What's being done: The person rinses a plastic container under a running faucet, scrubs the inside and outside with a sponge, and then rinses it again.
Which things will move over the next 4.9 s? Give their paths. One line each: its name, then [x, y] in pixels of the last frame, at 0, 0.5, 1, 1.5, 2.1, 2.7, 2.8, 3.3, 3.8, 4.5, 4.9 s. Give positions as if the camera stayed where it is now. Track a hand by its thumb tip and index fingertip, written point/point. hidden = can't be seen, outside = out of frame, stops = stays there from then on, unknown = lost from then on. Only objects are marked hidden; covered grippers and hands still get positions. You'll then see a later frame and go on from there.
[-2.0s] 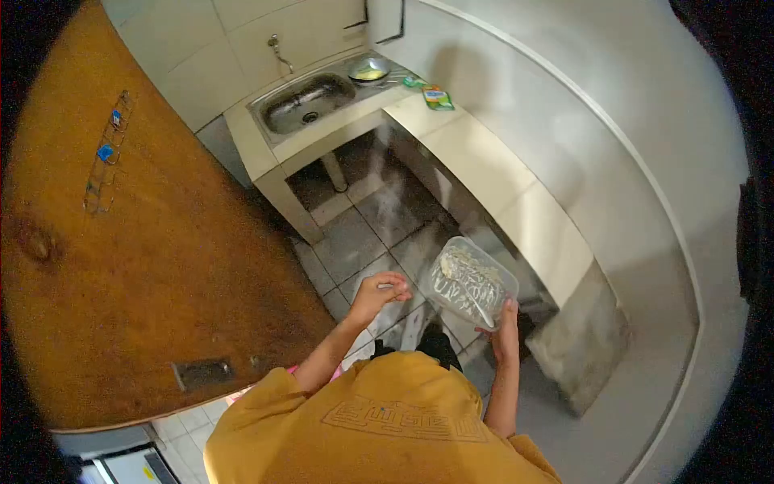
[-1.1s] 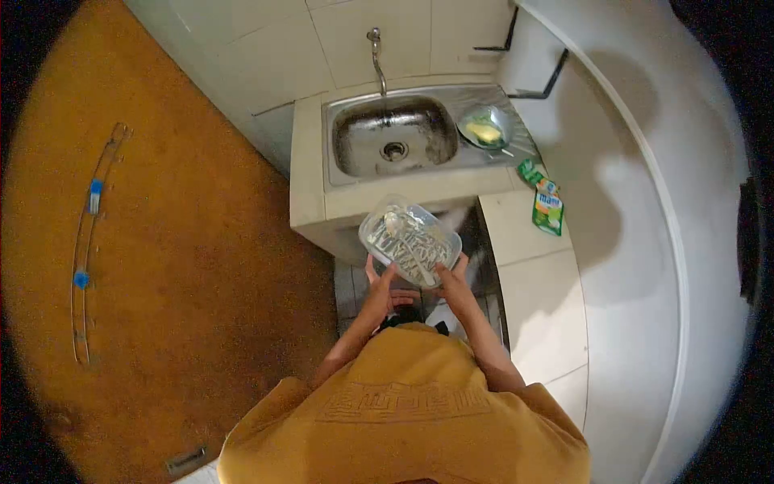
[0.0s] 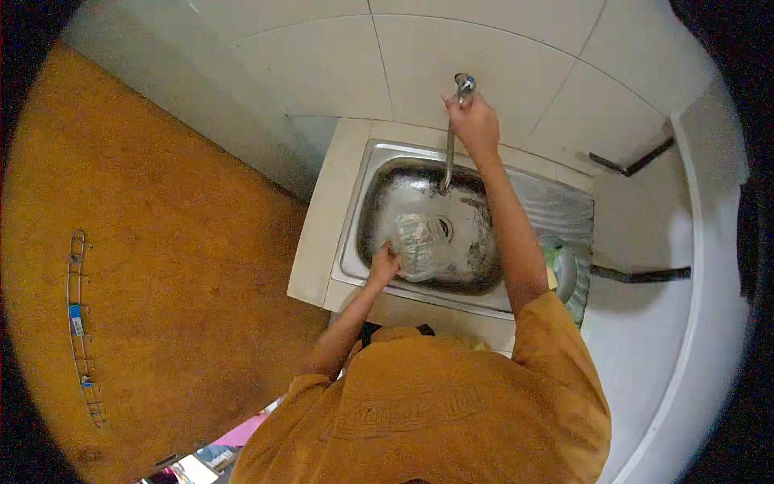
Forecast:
clear plastic container: [420, 247] [436, 183] [422, 201] [417, 209] [453, 207] [468, 202] [464, 202] [453, 213] [449, 219] [460, 209] [484, 204]
metal spoon: [365, 297] [437, 178] [424, 198] [419, 210] [461, 203] [473, 203] [469, 201] [457, 219] [449, 231] [462, 209] [484, 212]
metal faucet lever: [462, 88] [463, 91] [483, 91] [483, 91] [483, 91] [483, 91] [483, 91] [483, 91] [483, 91] [483, 91] hidden
left hand: [403, 254]/[398, 243] [426, 187]/[423, 179] [409, 209]/[406, 210] [404, 216]/[400, 213] [461, 183]/[462, 184] [458, 217]/[453, 215] [455, 217]/[450, 216] [441, 230]/[436, 224] [437, 237]/[431, 227] [447, 228]/[444, 218] [470, 219]/[469, 209]
right hand: [449, 99]/[465, 105] [466, 94]/[471, 95] [425, 206]/[427, 206] [413, 220]/[416, 221] [463, 210]/[462, 213] [478, 211]/[478, 208] [472, 210]/[473, 208] [462, 228]/[462, 225] [459, 242]/[458, 237] [464, 218]/[464, 216] [488, 221]/[487, 218]

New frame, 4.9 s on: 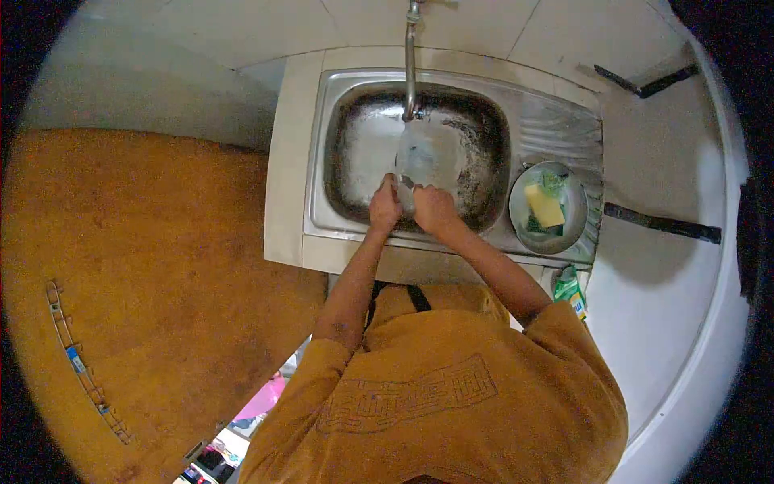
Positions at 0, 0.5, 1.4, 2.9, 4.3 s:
clear plastic container: [424, 163] [441, 156] [429, 149] [436, 135] [438, 138]
metal spoon: [415, 186] [444, 163] [424, 180] [431, 133] [450, 124]
left hand: [396, 196]/[393, 177] [413, 184]/[412, 166] [399, 175]/[395, 159] [407, 157]/[407, 146] [425, 174]/[419, 172]
right hand: [423, 206]/[423, 198] [455, 181]/[457, 178] [432, 187]/[428, 175] [442, 145]/[440, 145] [463, 133]/[456, 141]

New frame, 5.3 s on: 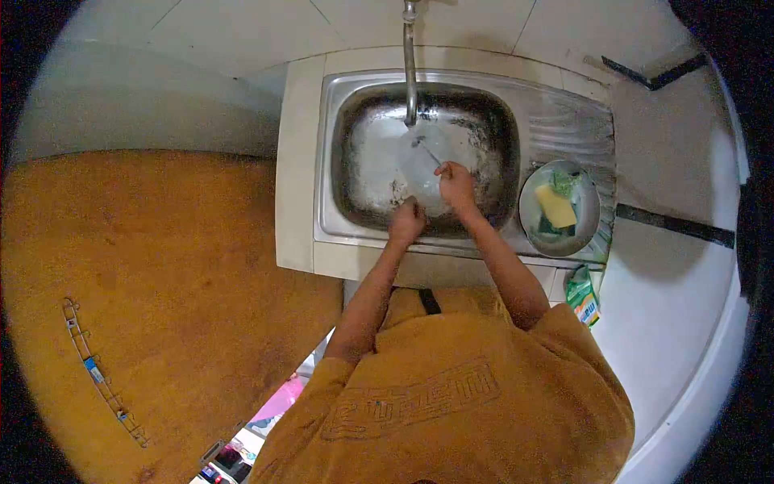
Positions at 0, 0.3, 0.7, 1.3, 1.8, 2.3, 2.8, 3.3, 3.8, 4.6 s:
clear plastic container: [429, 168] [422, 168] [419, 161] [423, 165] [429, 162] [467, 164] [468, 158] [461, 158] [459, 157] [431, 164]
metal spoon: [432, 155] [428, 154] [416, 147] [422, 157] [419, 159] [452, 166] [455, 153] [449, 154] [447, 180] [439, 198]
left hand: [423, 208]/[417, 208] [418, 209]/[410, 206] [416, 200]/[409, 197] [417, 204]/[414, 206] [419, 200]/[413, 199] [451, 212]/[440, 194] [448, 202]/[439, 179] [438, 202]/[432, 181] [439, 203]/[434, 185] [406, 191]/[404, 184]
right hand: [446, 167]/[439, 173] [442, 164]/[434, 170] [434, 157]/[425, 163] [435, 164]/[431, 172] [438, 166]/[436, 171] [473, 168]/[472, 173] [482, 149]/[481, 150] [468, 151]/[468, 149] [470, 181]/[471, 181] [447, 187]/[446, 181]

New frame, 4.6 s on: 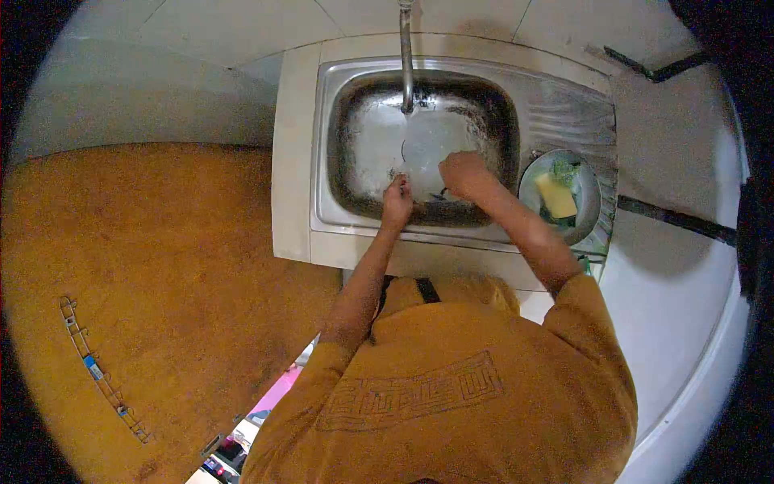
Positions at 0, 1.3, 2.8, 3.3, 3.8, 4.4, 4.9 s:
clear plastic container: [435, 155] [421, 211] [525, 203] [498, 202] [502, 295] [427, 452] [333, 454]
metal spoon: [443, 191] [417, 235] [666, 311] [541, 240] stops
yellow sponge with green scourer: [556, 195] [556, 195] [556, 195] [556, 195] [647, 306] [602, 390] [522, 447]
left hand: [407, 183]/[405, 176] [404, 217]/[415, 218] [487, 216]/[485, 207] [470, 223]/[477, 200] [455, 345]/[458, 331] [412, 464]/[401, 463] [329, 462]/[318, 461]
right hand: [453, 181]/[452, 174] [428, 267]/[424, 267] [665, 326]/[675, 320] [610, 304]/[616, 290] [636, 315]/[660, 292] [595, 392]/[611, 378] [519, 447]/[532, 443]

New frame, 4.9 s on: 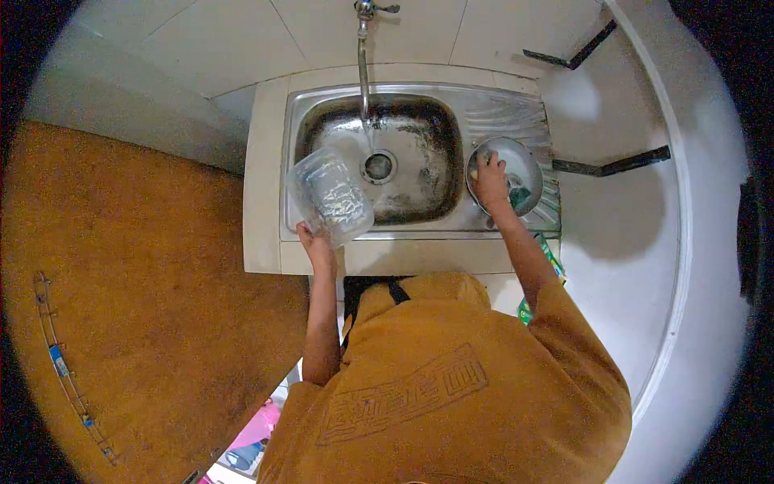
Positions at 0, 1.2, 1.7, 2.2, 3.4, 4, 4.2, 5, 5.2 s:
clear plastic container: [331, 197] [255, 250] [224, 291] [204, 296] [244, 266] [277, 254] [269, 256] stops
yellow sponge with green scourer: [483, 171] [296, 231] [232, 303] [211, 301] [243, 270] [269, 257] [266, 267] stops
left hand: [325, 223]/[315, 223] [250, 272]/[242, 258] [228, 308]/[221, 303] [188, 293]/[193, 288] [227, 272]/[227, 266] [254, 261]/[256, 257] [243, 254]/[247, 250] [244, 264]/[251, 259] [244, 266]/[252, 260]
right hand: [481, 175]/[484, 155] [286, 223]/[293, 216] [232, 302]/[228, 300] [213, 300]/[210, 298] [240, 272]/[239, 265] [262, 252]/[264, 247] [266, 269]/[261, 264] [258, 263]/[259, 261] [256, 267]/[257, 265]

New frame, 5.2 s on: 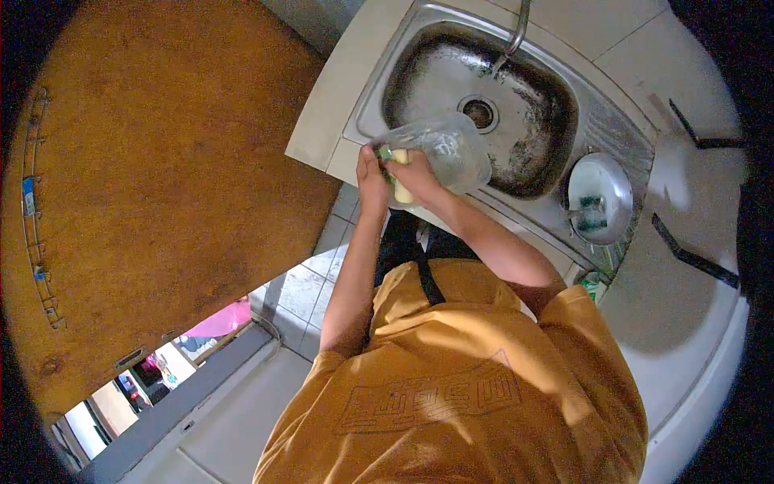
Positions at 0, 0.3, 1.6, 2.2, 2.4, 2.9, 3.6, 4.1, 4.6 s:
clear plastic container: [432, 157] [423, 149] [386, 135] [359, 125] [351, 116] [346, 124] [316, 129] stops
yellow sponge with green scourer: [399, 171] [383, 160] [361, 157] [346, 149] [342, 147] [332, 152] [314, 159] [316, 158] [306, 155]
left hand: [366, 148]/[381, 145] [358, 141]/[377, 138] [324, 141]/[340, 136] [311, 146]/[318, 139] [320, 155]/[316, 144] [313, 161]/[310, 145] [294, 170]/[289, 155] [293, 168]/[289, 155] [293, 175]/[287, 160]
right hand: [387, 163]/[387, 160] [375, 162]/[374, 150] [348, 143]/[351, 143] [334, 139]/[339, 134] [328, 141]/[333, 135] [323, 156]/[324, 145] [305, 159]/[308, 151] [304, 159]/[309, 152] [294, 154]/[302, 150]

